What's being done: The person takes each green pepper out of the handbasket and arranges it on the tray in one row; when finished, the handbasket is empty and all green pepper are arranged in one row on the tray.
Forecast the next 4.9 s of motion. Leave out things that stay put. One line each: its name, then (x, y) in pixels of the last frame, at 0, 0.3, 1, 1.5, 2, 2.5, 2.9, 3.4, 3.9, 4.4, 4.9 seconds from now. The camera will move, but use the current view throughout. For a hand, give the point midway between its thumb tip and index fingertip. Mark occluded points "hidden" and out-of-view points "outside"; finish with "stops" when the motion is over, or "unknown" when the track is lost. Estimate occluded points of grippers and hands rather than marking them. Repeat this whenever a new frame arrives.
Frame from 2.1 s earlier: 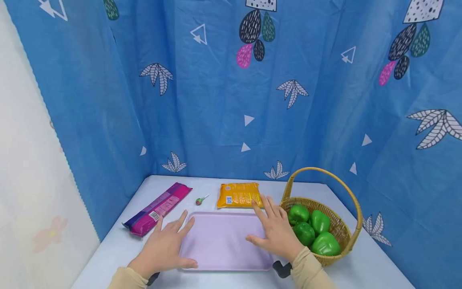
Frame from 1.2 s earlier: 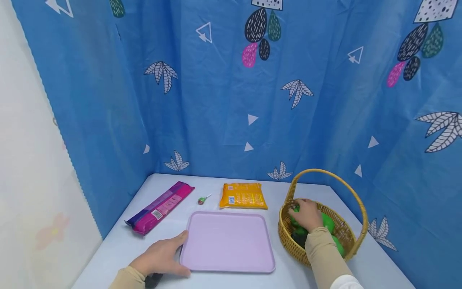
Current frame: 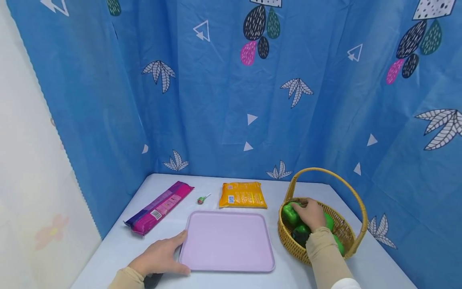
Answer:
green bell pepper: (292, 214) (291, 214) (291, 213) (292, 201) (239, 205) (203, 212) stops
right hand: (297, 206) (297, 207) (292, 210) (291, 196) (236, 201) (198, 210) (194, 211) (195, 211) (198, 208) (257, 192) (286, 216)

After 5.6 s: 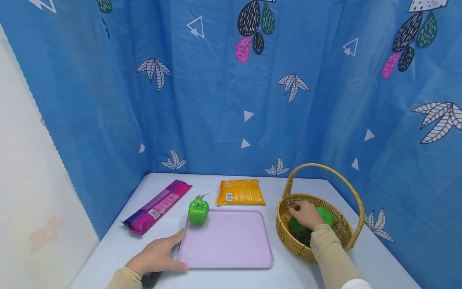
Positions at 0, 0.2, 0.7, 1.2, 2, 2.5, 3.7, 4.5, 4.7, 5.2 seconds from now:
dark green bell pepper: (299, 226) (294, 222) (292, 219) (292, 219) (292, 214) (291, 214) (291, 212) (286, 200) (263, 202) (223, 212)
right hand: (290, 214) (286, 210) (284, 211) (283, 212) (288, 207) (285, 211) (288, 210) (283, 196) (259, 199) (218, 210)

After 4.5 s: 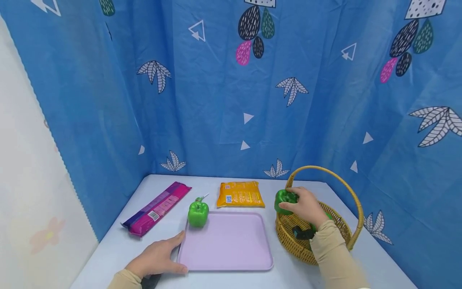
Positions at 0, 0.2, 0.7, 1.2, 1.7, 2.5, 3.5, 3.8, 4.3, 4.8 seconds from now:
dark green bell pepper: (286, 201) (263, 204) (223, 214) (219, 217) stops
green bell pepper: (325, 221) (325, 221) (325, 221) (325, 221) (325, 221) (316, 223) (296, 219) (294, 217) (291, 213) (291, 210)
right hand: (283, 198) (259, 201) (218, 212) (213, 216) (213, 215) (302, 200) (292, 212) (291, 212) (290, 207) (290, 211)

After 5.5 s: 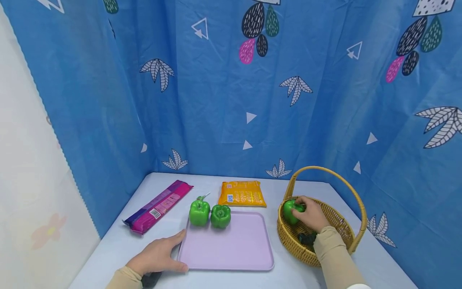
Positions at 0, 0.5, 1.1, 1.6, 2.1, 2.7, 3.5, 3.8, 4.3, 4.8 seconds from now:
green bell pepper: (293, 211) (300, 202) (246, 215) (241, 217) stops
green bell pepper: (323, 242) (323, 242) (323, 242) (323, 242) (323, 242) (318, 241) (313, 239) (310, 229) (306, 225) (299, 217)
right hand: (294, 209) (301, 200) (247, 214) (241, 217) (240, 211) (289, 200) (307, 231) (307, 217) (305, 211) (295, 207)

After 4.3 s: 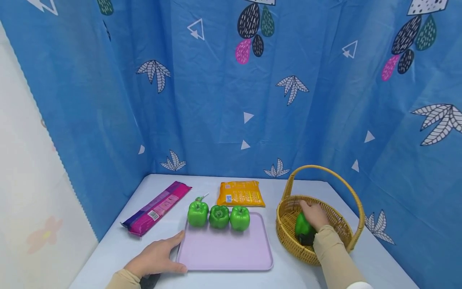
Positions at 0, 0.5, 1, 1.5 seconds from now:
green bell pepper: (305, 224) (298, 216) (297, 214) (298, 210)
right hand: (304, 211) (294, 206) (293, 209) (295, 201)

